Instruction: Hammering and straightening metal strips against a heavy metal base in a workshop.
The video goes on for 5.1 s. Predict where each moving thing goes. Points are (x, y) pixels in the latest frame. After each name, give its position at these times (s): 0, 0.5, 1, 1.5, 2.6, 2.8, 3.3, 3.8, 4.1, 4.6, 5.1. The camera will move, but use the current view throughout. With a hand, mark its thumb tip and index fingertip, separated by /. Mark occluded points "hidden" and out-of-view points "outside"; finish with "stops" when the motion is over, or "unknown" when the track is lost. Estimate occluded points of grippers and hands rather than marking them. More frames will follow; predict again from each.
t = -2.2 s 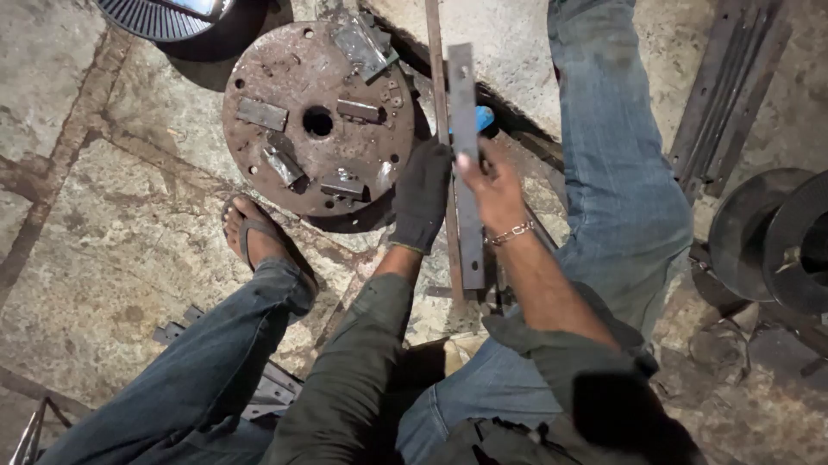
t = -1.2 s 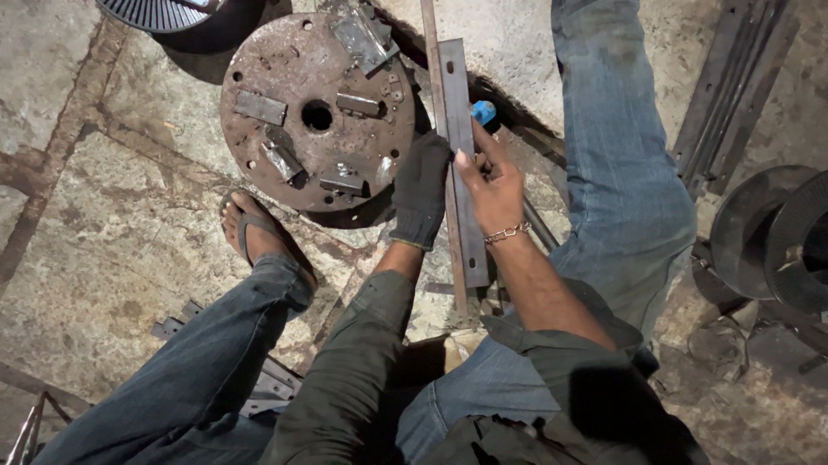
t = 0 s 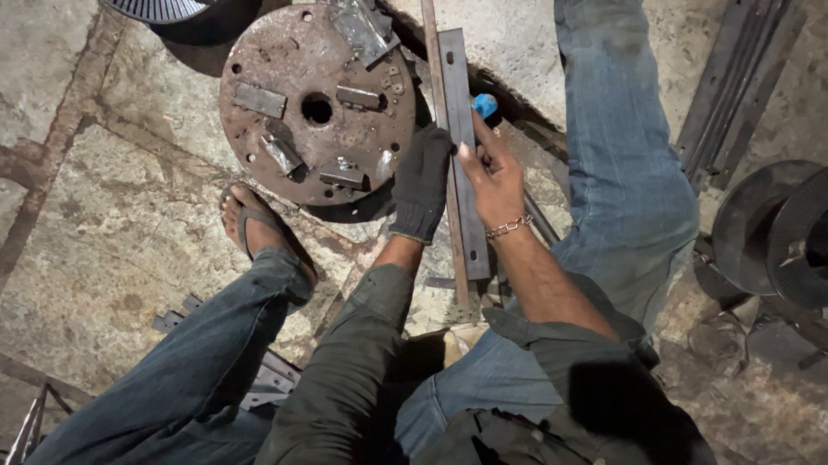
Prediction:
flat grey metal strip with slotted holes: (464, 154) (463, 150) (477, 151) (470, 162) (468, 159) (467, 159) (439, 154) (451, 152) (361, 169) (347, 148) (351, 148)
long rusty metal bar: (445, 145) (445, 144) (448, 145) (442, 147) (448, 153) (448, 152) (437, 223) (417, 251) stops
blue-headed hammer with metal handle: (485, 110) (485, 110) (485, 110) (485, 110) (485, 110) (485, 110) (485, 110) (485, 110) (485, 110) (497, 151) (459, 134)
left hand: (439, 141)/(443, 134) (436, 139)/(440, 127) (439, 141)/(442, 129) (433, 138)/(440, 128) (440, 141)/(444, 132) (438, 140)/(443, 131) (433, 220)/(428, 216) (399, 186)/(378, 150) (351, 198)/(344, 196) (342, 192)/(333, 195) (337, 187)/(333, 192)
right hand: (460, 150)/(477, 116) (458, 147)/(471, 110) (474, 144)/(483, 123) (466, 149)/(471, 123) (468, 151)/(471, 123) (472, 155)/(472, 123) (446, 174)/(455, 153) (439, 168)/(419, 157) (429, 145)/(426, 125) (496, 182)/(516, 165) (471, 165)/(487, 145)

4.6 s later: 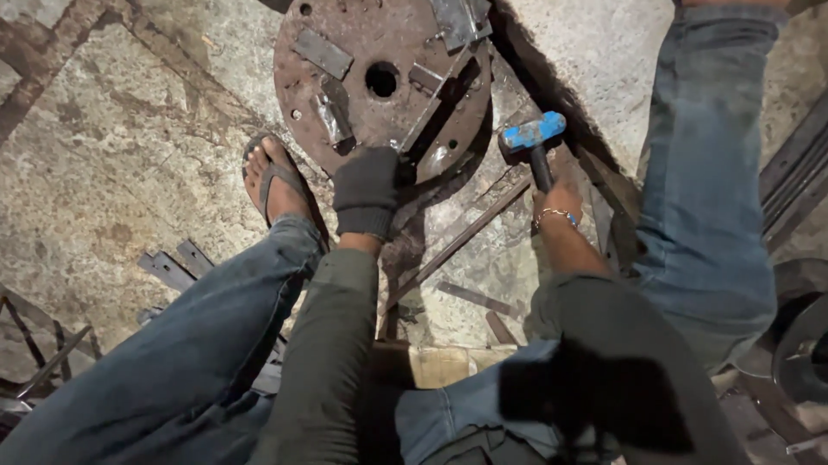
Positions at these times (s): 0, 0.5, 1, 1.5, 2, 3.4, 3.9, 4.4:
flat grey metal strip with slotted holes: (422, 123) (422, 123) (421, 105) (417, 138) (427, 104) (595, 168) (580, 167) (568, 171)
long rusty metal bar: (463, 238) (463, 238) (463, 238) (463, 238) (463, 238) (505, 266) (535, 145) (542, 149)
blue-headed hammer with metal handle: (541, 161) (534, 140) (436, 169) (461, 163) (532, 164) (675, 215) stops
left hand: (403, 169)/(391, 169) (395, 161)/(387, 163) (401, 156)/(391, 159) (394, 158)/(390, 157) (400, 159)/(391, 158) (478, 279)/(481, 260) (550, 139)/(551, 122) (546, 143)/(546, 122)
right hand: (534, 193)/(558, 182) (540, 177)/(564, 161) (440, 205)/(462, 205) (461, 190)/(482, 189) (528, 180)/(555, 181) (579, 191)/(575, 191) (584, 173)/(574, 176) (568, 178)/(562, 187)

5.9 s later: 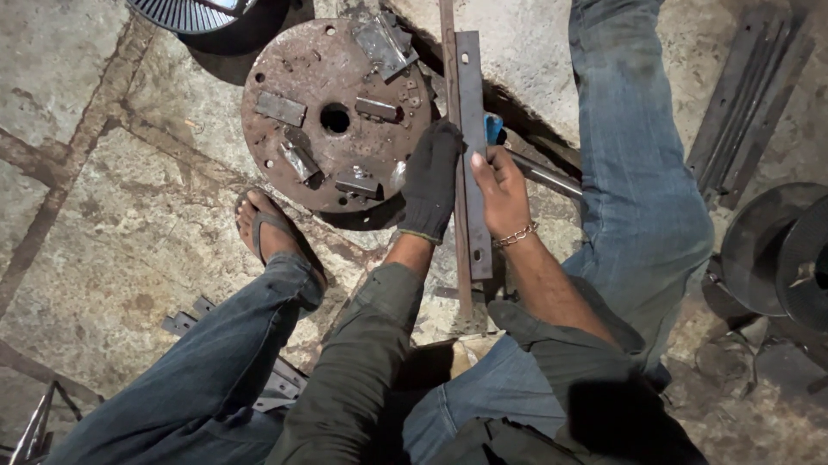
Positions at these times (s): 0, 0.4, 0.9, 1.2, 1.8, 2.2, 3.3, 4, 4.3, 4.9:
right hand: (476, 158)/(475, 167) (475, 157)/(473, 165) (466, 161)/(469, 168) (464, 162)/(466, 169) (465, 160)/(465, 165) (463, 160)/(464, 164) (459, 167)/(471, 137) stops

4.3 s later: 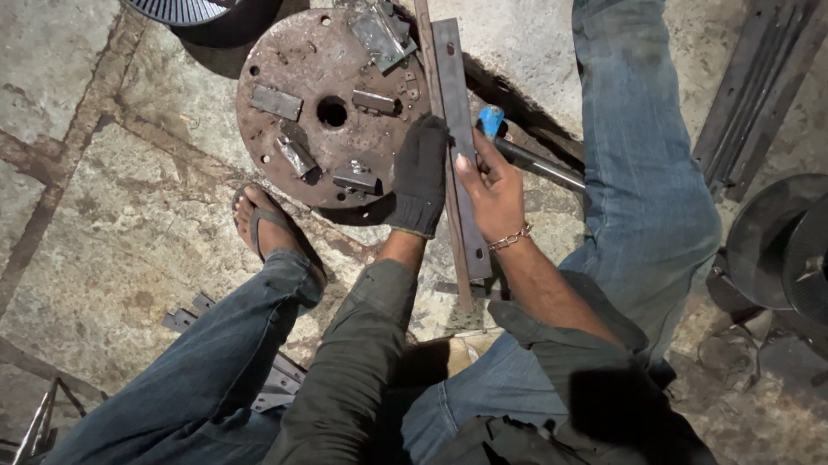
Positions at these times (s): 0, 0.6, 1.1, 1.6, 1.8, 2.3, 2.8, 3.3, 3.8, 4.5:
flat grey metal strip with slotted holes: (462, 149) (462, 148) (462, 147) (478, 139) (478, 143) (461, 151) (461, 151) (464, 149) stops
right hand: (460, 162)/(470, 130) (459, 161)/(469, 130) (459, 161)/(472, 130) (481, 153)/(481, 118) (502, 140)/(482, 110) (460, 160)/(473, 116) stops

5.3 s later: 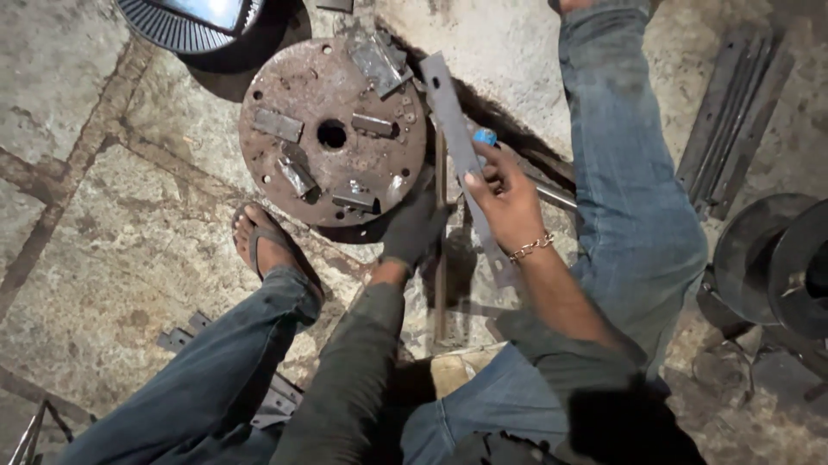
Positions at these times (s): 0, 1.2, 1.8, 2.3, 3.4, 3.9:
flat grey metal strip with slotted holes: (468, 169) (407, 98) (423, 23) (461, 35) (470, 69) (470, 69)
blue-headed hammer with metal handle: hidden (502, 156) (481, 153) (500, 153) (506, 250) (500, 342)
left hand: (447, 211)/(436, 202) (402, 129)/(425, 157) (428, 50)/(442, 83) (457, 73)/(447, 79) (500, 363)/(498, 350) (502, 361)/(499, 343)
right hand: (467, 181)/(477, 143) (505, 173)/(527, 152) (485, 190)/(504, 180) (489, 193)/(498, 202) (488, 223)/(489, 235) (486, 272)/(493, 291)

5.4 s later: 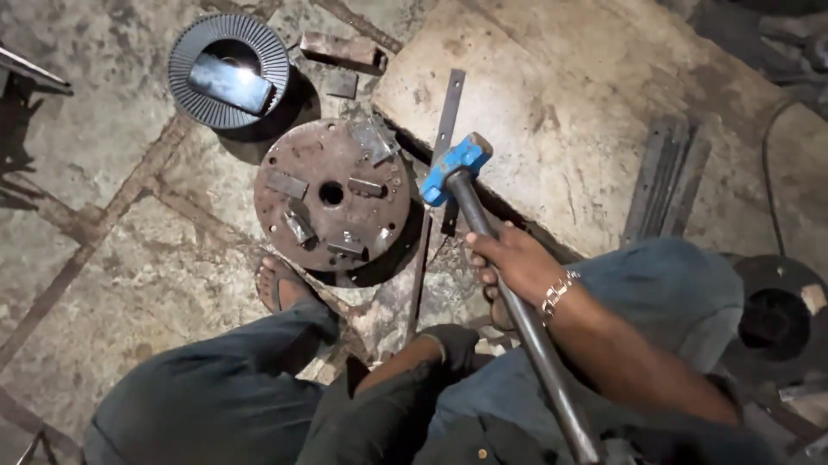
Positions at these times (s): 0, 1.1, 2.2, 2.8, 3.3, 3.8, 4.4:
flat grey metal strip with slotted holes: (445, 134) (445, 134) (455, 82) (454, 85) (460, 78) (451, 93) (444, 106)
blue-headed hammer with metal handle: (481, 226) (504, 191) (488, 97) (483, 84) (484, 110) (471, 98) (470, 90)
left hand: (460, 367)/(468, 352) (430, 220)/(414, 221) (438, 135)/(432, 145) (436, 134)/(435, 150) (438, 133)/(435, 151) (436, 154)/(438, 159) (433, 178)/(435, 175)
right hand: (467, 238)/(471, 249) (489, 201)/(496, 209) (478, 127)/(495, 131) (474, 109)/(492, 120) (475, 134)/(490, 142) (466, 121)/(485, 129) (470, 115)/(487, 125)

